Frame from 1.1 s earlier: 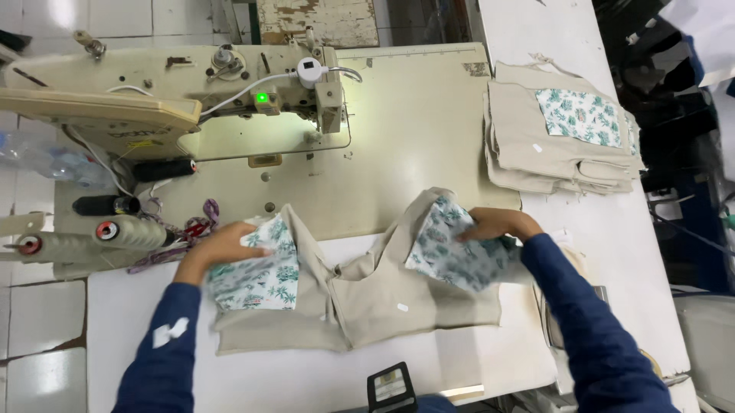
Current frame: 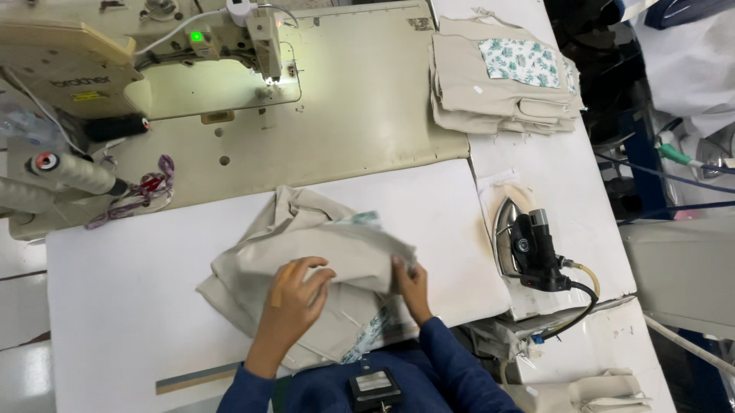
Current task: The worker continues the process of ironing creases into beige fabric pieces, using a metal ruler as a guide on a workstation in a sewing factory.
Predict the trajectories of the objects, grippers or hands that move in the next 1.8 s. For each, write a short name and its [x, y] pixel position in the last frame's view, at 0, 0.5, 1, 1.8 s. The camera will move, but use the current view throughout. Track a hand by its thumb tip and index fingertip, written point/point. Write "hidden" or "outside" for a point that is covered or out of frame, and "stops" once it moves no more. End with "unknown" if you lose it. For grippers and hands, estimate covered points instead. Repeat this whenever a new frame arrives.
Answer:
steam iron with black handle: [526, 244] [525, 245] [411, 226] [522, 240]
left hand: [322, 283]/[331, 276] [330, 284]/[335, 279] [292, 309]/[249, 325] [283, 332]/[245, 335]
right hand: [396, 260]/[392, 261] [520, 221]/[533, 232] [394, 212]/[406, 215] [519, 214]/[530, 226]

